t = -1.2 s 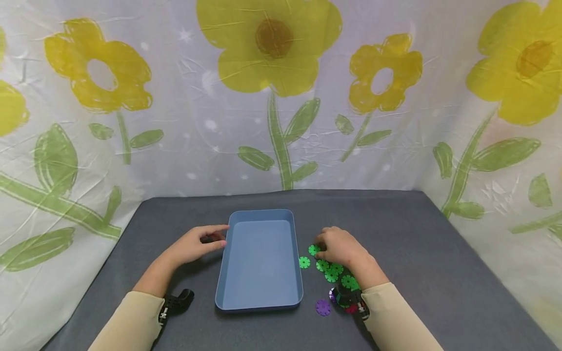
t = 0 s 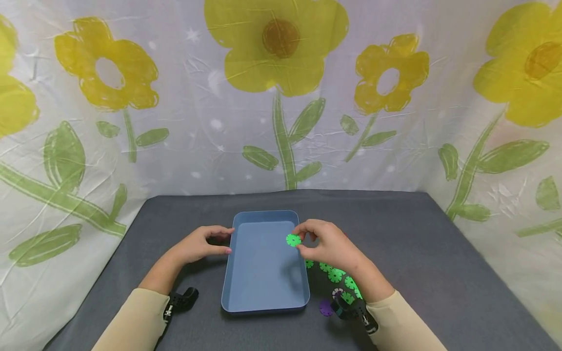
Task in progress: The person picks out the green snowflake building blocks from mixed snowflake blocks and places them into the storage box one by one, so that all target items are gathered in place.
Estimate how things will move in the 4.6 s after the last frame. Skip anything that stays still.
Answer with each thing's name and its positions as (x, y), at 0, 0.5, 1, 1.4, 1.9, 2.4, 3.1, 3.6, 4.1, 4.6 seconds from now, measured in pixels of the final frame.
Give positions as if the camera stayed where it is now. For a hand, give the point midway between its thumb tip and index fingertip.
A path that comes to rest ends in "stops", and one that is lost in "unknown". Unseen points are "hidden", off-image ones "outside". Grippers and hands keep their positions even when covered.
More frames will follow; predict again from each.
green snowflake block: (293, 240) (265, 260) (244, 287) (238, 305) stops
green snowflake block: (309, 263) (309, 263) (309, 263) (309, 263) (309, 263) (309, 263) (309, 262) (313, 255) (307, 232) (282, 228)
right hand: (288, 241) (260, 261) (240, 286) (240, 301) (245, 292) (280, 246) (304, 260) (308, 255) (301, 234) (277, 231)

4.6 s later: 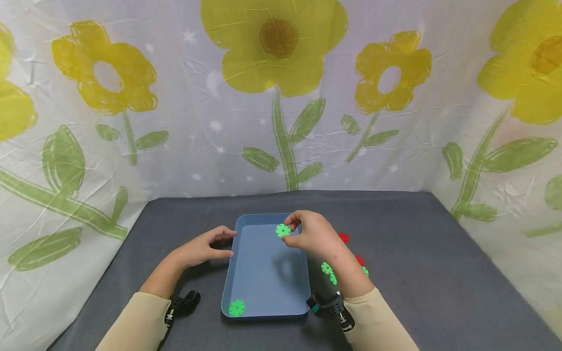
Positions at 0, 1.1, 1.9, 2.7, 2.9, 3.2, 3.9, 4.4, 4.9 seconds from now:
green snowflake block: (283, 230) (241, 283) (239, 290) stops
green snowflake block: (327, 268) (327, 268) (327, 268) (327, 268) (327, 268) (326, 268) (325, 255) (306, 235) (278, 237)
right hand: (277, 233) (238, 283) (249, 260) (294, 233) (307, 242) (317, 262) (318, 255) (299, 236) (274, 238)

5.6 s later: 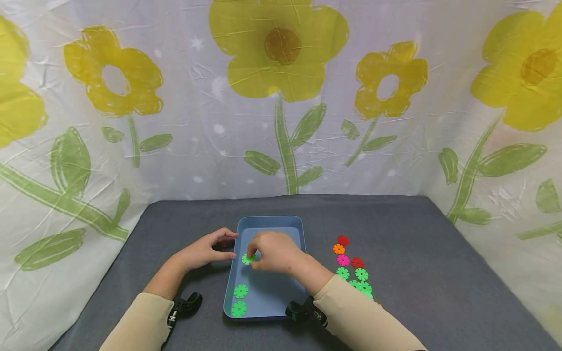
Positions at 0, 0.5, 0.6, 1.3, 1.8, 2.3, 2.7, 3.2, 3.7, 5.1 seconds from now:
green snowflake block: (249, 258) (243, 275) stops
green snowflake block: (339, 280) (339, 280) (339, 280) (339, 280) (339, 280) (339, 280) (339, 280) (336, 274) (323, 250) (249, 240)
right hand: (245, 261) (241, 274) (241, 274) (246, 269) (278, 263) (320, 269) (332, 280) (331, 274) (317, 252) (244, 241)

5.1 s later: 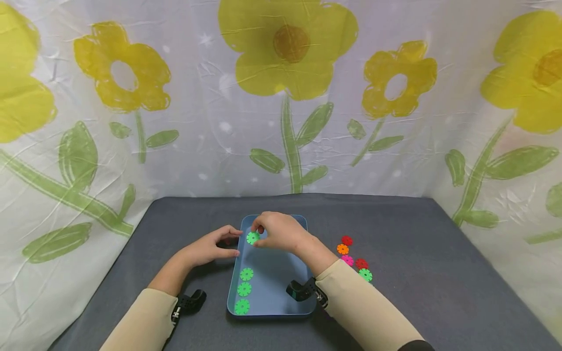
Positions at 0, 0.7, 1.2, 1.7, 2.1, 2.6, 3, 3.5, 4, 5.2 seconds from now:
green snowflake block: (253, 238) (248, 260) stops
green snowflake block: (347, 273) (347, 273) (347, 273) (347, 273) (347, 273) (347, 273) (347, 273) (345, 273) (342, 272) (292, 225)
right hand: (248, 239) (243, 257) (253, 252) (279, 254) (316, 261) (343, 274) (344, 275) (346, 275) (336, 273) (286, 227)

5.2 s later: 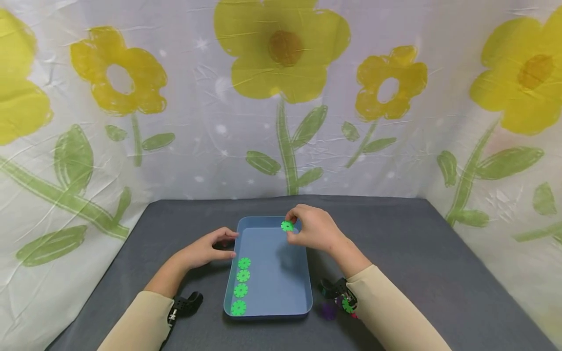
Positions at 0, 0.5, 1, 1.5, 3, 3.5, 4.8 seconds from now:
green snowflake block: (287, 226) (259, 232) (247, 251) stops
green snowflake block: (348, 305) (348, 305) (348, 305) (348, 305) (348, 305) (344, 306) (278, 269)
right hand: (282, 228) (253, 233) (246, 248) (246, 249) (340, 297) (338, 307) (273, 271)

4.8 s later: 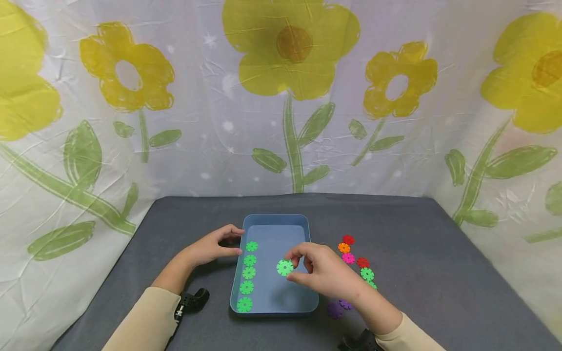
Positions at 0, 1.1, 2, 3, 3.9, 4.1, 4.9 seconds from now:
green snowflake block: (284, 267) (263, 306) stops
green snowflake block: hidden hidden (367, 272) (351, 256) (289, 263) (281, 274) (267, 289)
right hand: (280, 269) (279, 272) (359, 266) (351, 261) (290, 264) (281, 275) (270, 283)

